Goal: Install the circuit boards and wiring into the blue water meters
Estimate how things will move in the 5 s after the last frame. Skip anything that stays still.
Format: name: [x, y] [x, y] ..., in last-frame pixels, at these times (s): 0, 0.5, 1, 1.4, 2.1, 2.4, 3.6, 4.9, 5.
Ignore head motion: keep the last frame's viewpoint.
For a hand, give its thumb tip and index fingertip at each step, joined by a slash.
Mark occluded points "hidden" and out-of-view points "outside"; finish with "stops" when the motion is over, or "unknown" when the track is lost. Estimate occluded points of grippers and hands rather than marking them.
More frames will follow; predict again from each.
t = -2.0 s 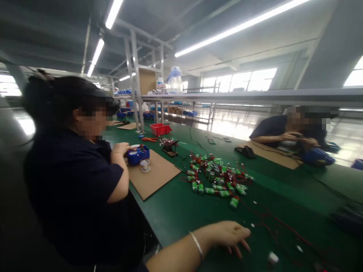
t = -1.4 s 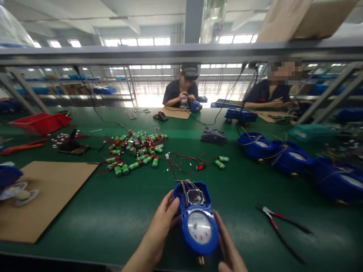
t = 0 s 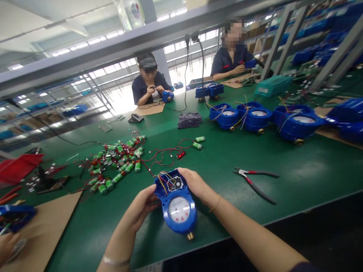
blue water meter: [176, 202] [171, 204] [163, 208] [161, 208] [165, 205] [159, 206] [157, 207] [166, 201] [167, 201]
green circuit board with display and wires: [166, 173] [168, 173] [161, 173] [152, 170] [156, 171] [144, 187] [143, 185] [148, 183] [148, 183]
left hand: [157, 185]/[162, 186] [161, 179]/[168, 173] [154, 174]/[160, 169] [149, 172]/[150, 166] [145, 183]/[153, 177] [149, 186]/[160, 181] [153, 183]/[157, 183] [159, 182]/[164, 182] [159, 182]/[164, 182]
right hand: [177, 167]/[174, 177] [171, 172]/[170, 177] [172, 175]/[168, 168] [172, 176]/[171, 173] [172, 173]/[172, 170] [170, 172]/[173, 169] [170, 174]/[174, 170] [175, 169]/[175, 172] [175, 170]/[175, 172]

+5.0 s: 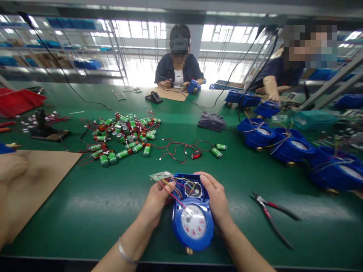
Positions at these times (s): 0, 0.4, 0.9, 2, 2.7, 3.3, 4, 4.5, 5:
green circuit board with display and wires: [161, 176] [152, 174] [180, 175] [187, 187] [185, 188] [185, 186] [185, 182] [191, 185] [192, 186]
left hand: [176, 181]/[178, 181] [174, 185]/[166, 161] [186, 192]/[181, 164] [185, 201]/[178, 179] [183, 203]/[175, 179] [180, 201]/[175, 179] [188, 187]/[181, 168] [189, 187]/[186, 174] [192, 188]/[182, 162]
right hand: [199, 175]/[194, 176] [206, 171]/[198, 167] [186, 192]/[187, 188] [196, 186]/[191, 189] [196, 186]/[193, 193] [196, 183]/[193, 191] [207, 220]/[212, 214] [247, 223]/[248, 220] [221, 170]/[214, 170]

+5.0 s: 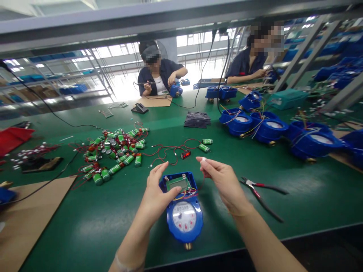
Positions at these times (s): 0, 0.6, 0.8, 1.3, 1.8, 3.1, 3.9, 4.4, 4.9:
blue water meter: [183, 209] [183, 209] [183, 209] [183, 209] [183, 209] [183, 209] [178, 211] stops
left hand: [179, 186]/[169, 163] [153, 161]/[153, 165] [160, 162]/[160, 166] [172, 156]/[174, 160] [173, 157]/[175, 160] [174, 155]/[177, 162] [164, 180]/[169, 184] [165, 181]/[168, 187] [166, 179]/[171, 184]
right hand: [199, 162]/[196, 164] [182, 160]/[183, 167] [177, 158]/[180, 167] [168, 166]/[178, 167] [167, 167]/[180, 169] [169, 162]/[177, 169] [185, 173]/[186, 180] stops

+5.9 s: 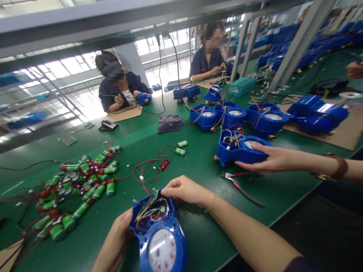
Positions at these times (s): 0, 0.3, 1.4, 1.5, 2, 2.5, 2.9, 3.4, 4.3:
blue water meter: [159, 236] [159, 236] [158, 226] [158, 232] [159, 235] stops
right hand: [158, 193]/[164, 198] [158, 193]/[164, 198] [159, 195]/[166, 198] [158, 194]/[165, 197] [158, 192]/[165, 193] stops

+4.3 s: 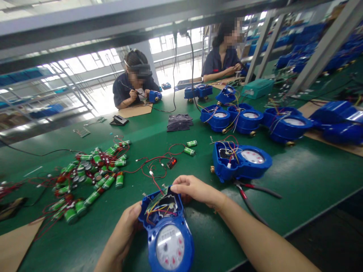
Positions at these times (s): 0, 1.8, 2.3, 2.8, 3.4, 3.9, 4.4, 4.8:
blue water meter: [167, 233] [151, 192] [147, 196] [169, 228] [167, 231] stops
left hand: [145, 202]/[156, 204] [149, 202]/[155, 197] [144, 200]/[153, 187] [142, 202]/[155, 194] [143, 201]/[155, 196] [141, 201]/[155, 196] [130, 192]/[144, 192] [130, 193]/[136, 192]

